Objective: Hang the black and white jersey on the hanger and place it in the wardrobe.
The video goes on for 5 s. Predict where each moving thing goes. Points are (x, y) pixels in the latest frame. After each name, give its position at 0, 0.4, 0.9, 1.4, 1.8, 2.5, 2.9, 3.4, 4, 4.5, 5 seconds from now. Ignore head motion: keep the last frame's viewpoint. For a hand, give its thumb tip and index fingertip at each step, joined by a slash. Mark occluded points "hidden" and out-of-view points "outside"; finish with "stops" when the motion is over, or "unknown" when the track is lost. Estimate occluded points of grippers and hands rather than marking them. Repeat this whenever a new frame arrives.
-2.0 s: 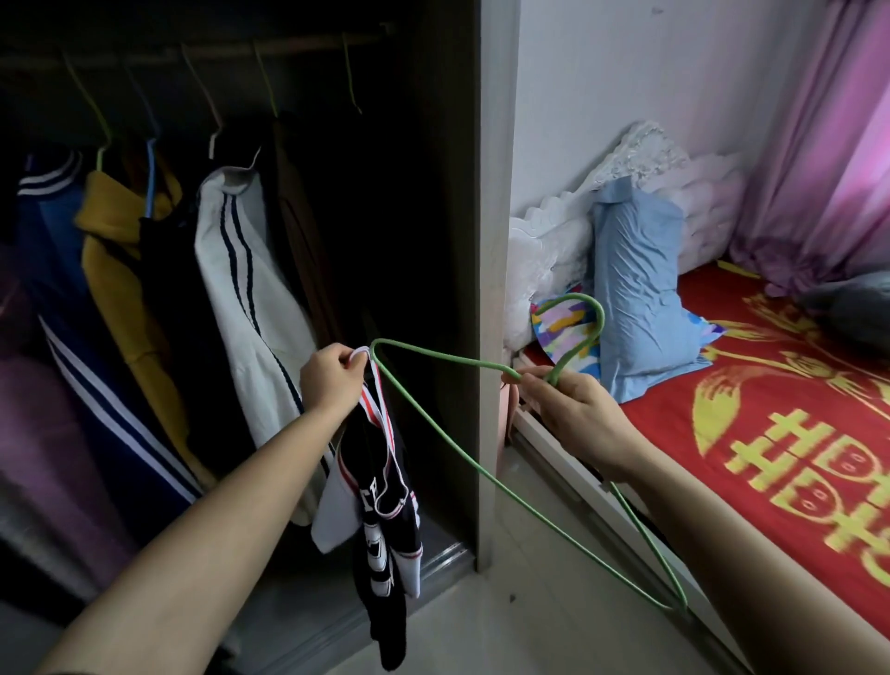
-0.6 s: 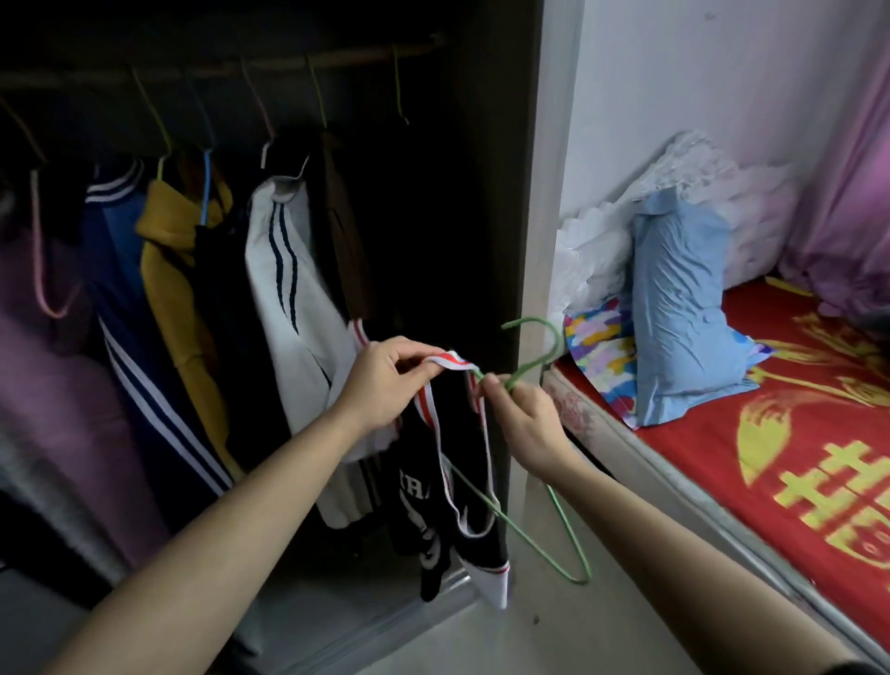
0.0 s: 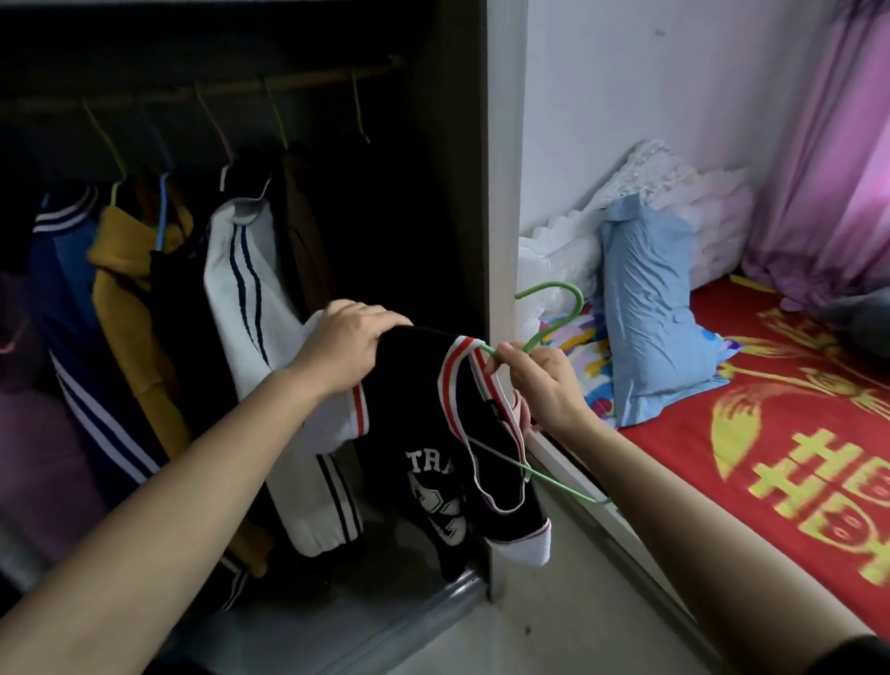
green wire hanger: (512, 356) (503, 372) (463, 314) (449, 283) (397, 315) (447, 335) (513, 326) (462, 302) (425, 273) (438, 259) (413, 221)
black and white number 23 jersey: (431, 445) (449, 493) (425, 476) (411, 426) (420, 458) (481, 458) (488, 454) (496, 447) (450, 448) (437, 438) (417, 413)
left hand: (395, 328)/(409, 323) (454, 372)/(465, 362) (409, 324)/(421, 310) (391, 299)/(405, 279) (343, 328)/(356, 311) (407, 336)/(412, 329) (380, 318)/(386, 313) (380, 298)/(394, 304) (356, 322)/(367, 308) (368, 312)/(372, 289) (342, 287)/(351, 271)
right hand: (505, 339)/(491, 376) (495, 348)/(509, 396) (502, 410)/(577, 367) (490, 394)/(508, 414) (545, 403)/(543, 428) (494, 354)/(480, 344) (540, 346)/(541, 342) (507, 305)/(502, 300) (503, 300)/(529, 314) (504, 330)/(493, 291) (475, 240)/(481, 246)

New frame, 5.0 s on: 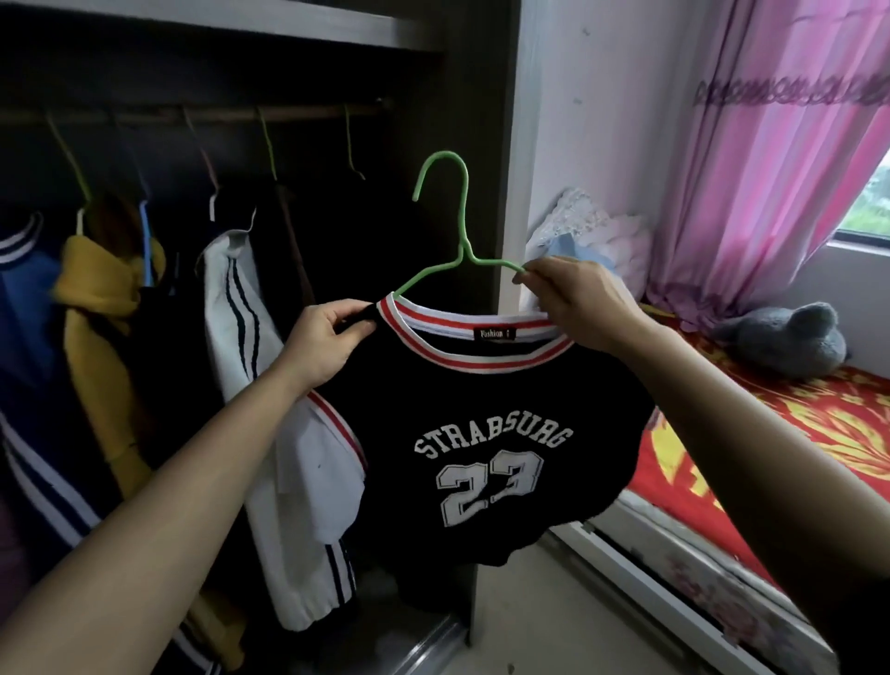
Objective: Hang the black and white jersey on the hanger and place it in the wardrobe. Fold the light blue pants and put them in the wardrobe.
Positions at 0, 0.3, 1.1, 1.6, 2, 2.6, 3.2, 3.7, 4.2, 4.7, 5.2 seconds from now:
green wire hanger: (464, 256) (467, 262) (332, 142) (316, 179) (321, 185) (321, 185) hidden hidden hidden hidden hidden
black and white number 23 jersey: (487, 445) (486, 452) (388, 288) (367, 303) (378, 332) (378, 332) hidden hidden hidden hidden hidden
left hand: (375, 322)/(388, 305) (390, 312)/(397, 297) (275, 167)/(252, 131) (262, 170)/(224, 113) (300, 260)/(289, 233) (483, 376)/(475, 341) outside outside outside outside outside
right hand: (524, 274)/(520, 279) (521, 278)/(519, 290) (347, 162)/(341, 178) (323, 197)/(316, 215) (371, 275)/(371, 241) (576, 386)/(575, 359) outside outside outside outside outside

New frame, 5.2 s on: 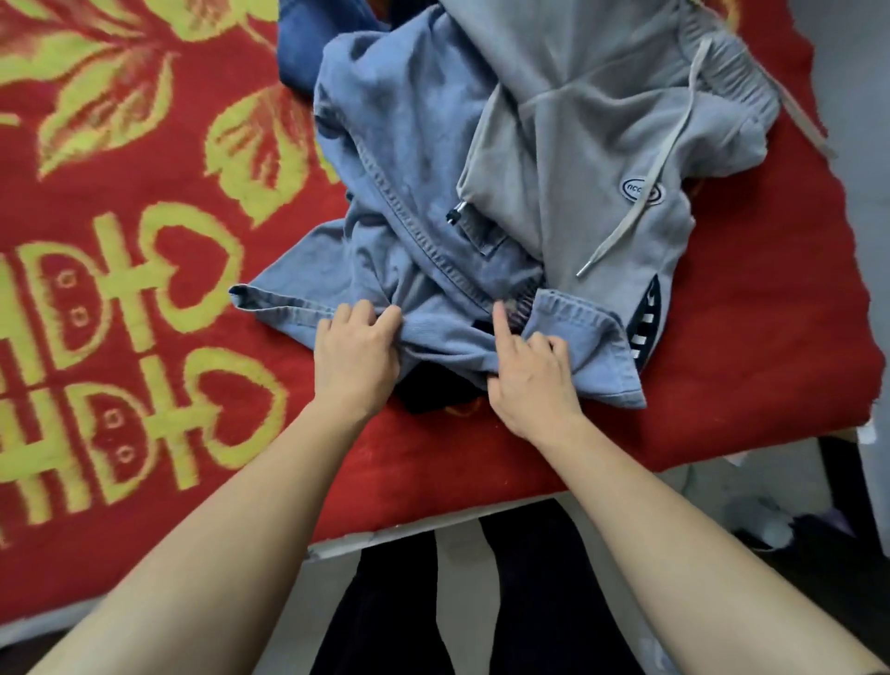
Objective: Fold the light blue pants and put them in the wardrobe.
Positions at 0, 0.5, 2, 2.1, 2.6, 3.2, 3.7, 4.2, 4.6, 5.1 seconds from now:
light blue denim cargo pants: (417, 250) (374, 276) (339, 304) (324, 306) (315, 316) (319, 306) (312, 318) (14, 470) hidden hidden
left hand: (382, 345)/(382, 331) (179, 453)/(191, 437) (251, 350)/(256, 372) (227, 349)/(227, 363) (344, 484)/(310, 437) (263, 447)/(272, 420) (271, 421)/(281, 363) unknown
right hand: (497, 382)/(501, 313) (390, 397)/(409, 359) (382, 438)/(426, 376) (380, 425)/(400, 404) (375, 426)/(364, 408) (365, 414)/(405, 366) (397, 416)/(407, 403) unknown

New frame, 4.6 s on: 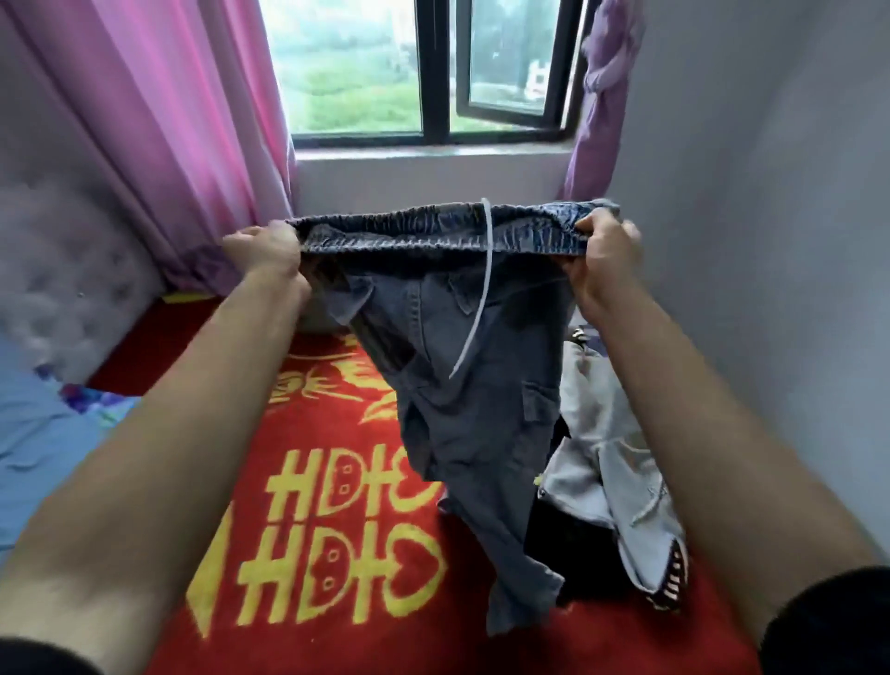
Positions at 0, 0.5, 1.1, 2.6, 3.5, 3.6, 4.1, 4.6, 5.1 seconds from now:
light blue denim cargo pants: (473, 362) (452, 358) (381, 366) (384, 472) (398, 547) (396, 559) (397, 570) (402, 574) (404, 584)
left hand: (290, 230)/(271, 224) (206, 187)/(201, 145) (123, 134)/(139, 119) (308, 651)/(319, 631) outside/(359, 659) outside/(354, 674) outside (426, 664)/(419, 641) (503, 631)/(491, 624)
right hand: (578, 229)/(590, 221) (600, 145)/(601, 133) (497, 108)/(508, 95) (478, 601)/(472, 585) (490, 619)/(499, 588) (487, 631)/(497, 599) (496, 641)/(514, 629) (502, 583)/(514, 575) (495, 540)/(488, 544)

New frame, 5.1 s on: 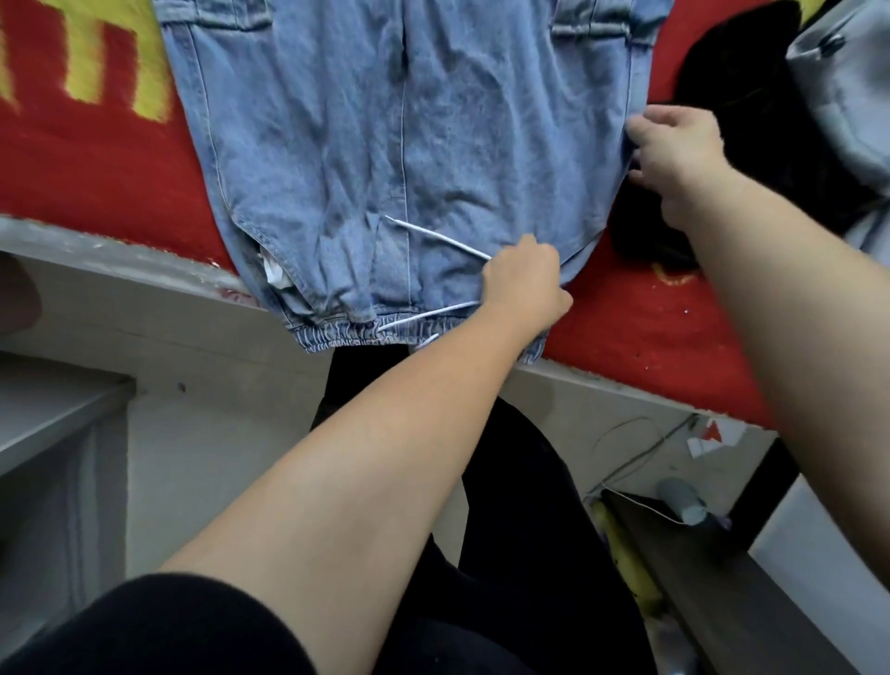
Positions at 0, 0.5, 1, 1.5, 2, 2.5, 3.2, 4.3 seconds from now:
light blue denim cargo pants: (410, 146) (274, 0) (317, 36) (303, 47) (324, 29) (329, 80) (349, 100) outside
left hand: (561, 285)/(542, 265) (287, 231)/(279, 234) (254, 260)/(244, 273) (179, 163)/(194, 195) (233, 200)/(247, 235) (287, 243)/(297, 273) (331, 311)/(312, 310) outside
right hand: (627, 130)/(608, 132) outside (247, 69)/(239, 37) (379, 114)/(425, 47) (405, 162)/(416, 169) (367, 235)/(386, 214) (443, 289)/(473, 275) outside

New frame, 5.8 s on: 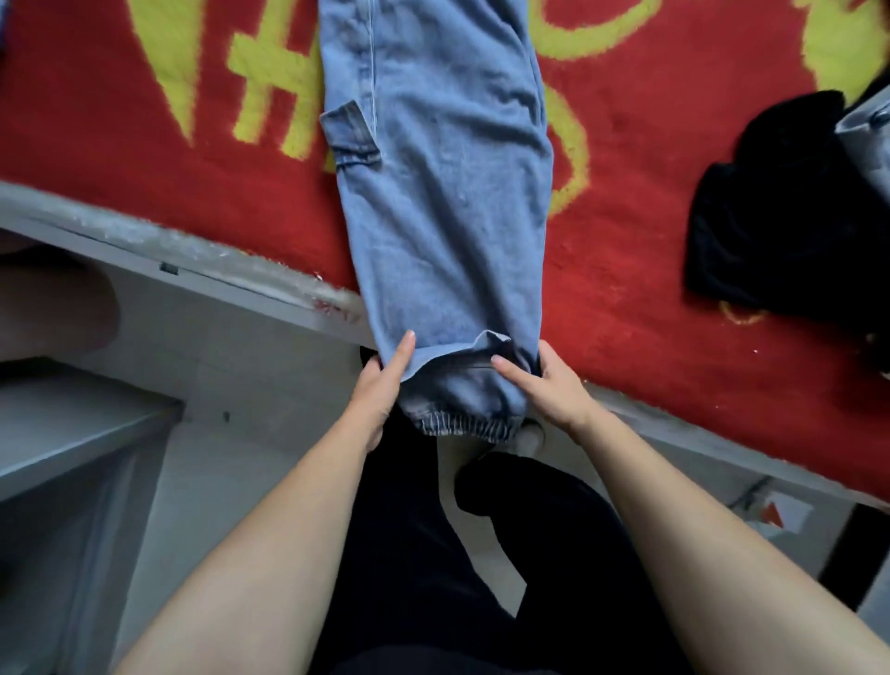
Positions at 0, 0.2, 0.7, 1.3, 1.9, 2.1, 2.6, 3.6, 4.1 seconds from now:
light blue denim cargo pants: (445, 174) (448, 188) (422, 7) (417, 31) (416, 88) (417, 102) (434, 119) (415, 61) (425, 82)
left hand: (419, 329)/(415, 348) (435, 370)/(439, 380) (315, 106)/(394, 149) (353, 111)/(353, 165) (351, 153)/(338, 188) (352, 160)/(337, 200) (351, 228)/(327, 240) outside outside
right hand: (491, 361)/(506, 352) (521, 364)/(515, 377) (567, 95)/(524, 140) (515, 93)/(522, 128) (472, 163)/(523, 149) (468, 135)/(493, 185) (483, 213)/(522, 243) outside outside

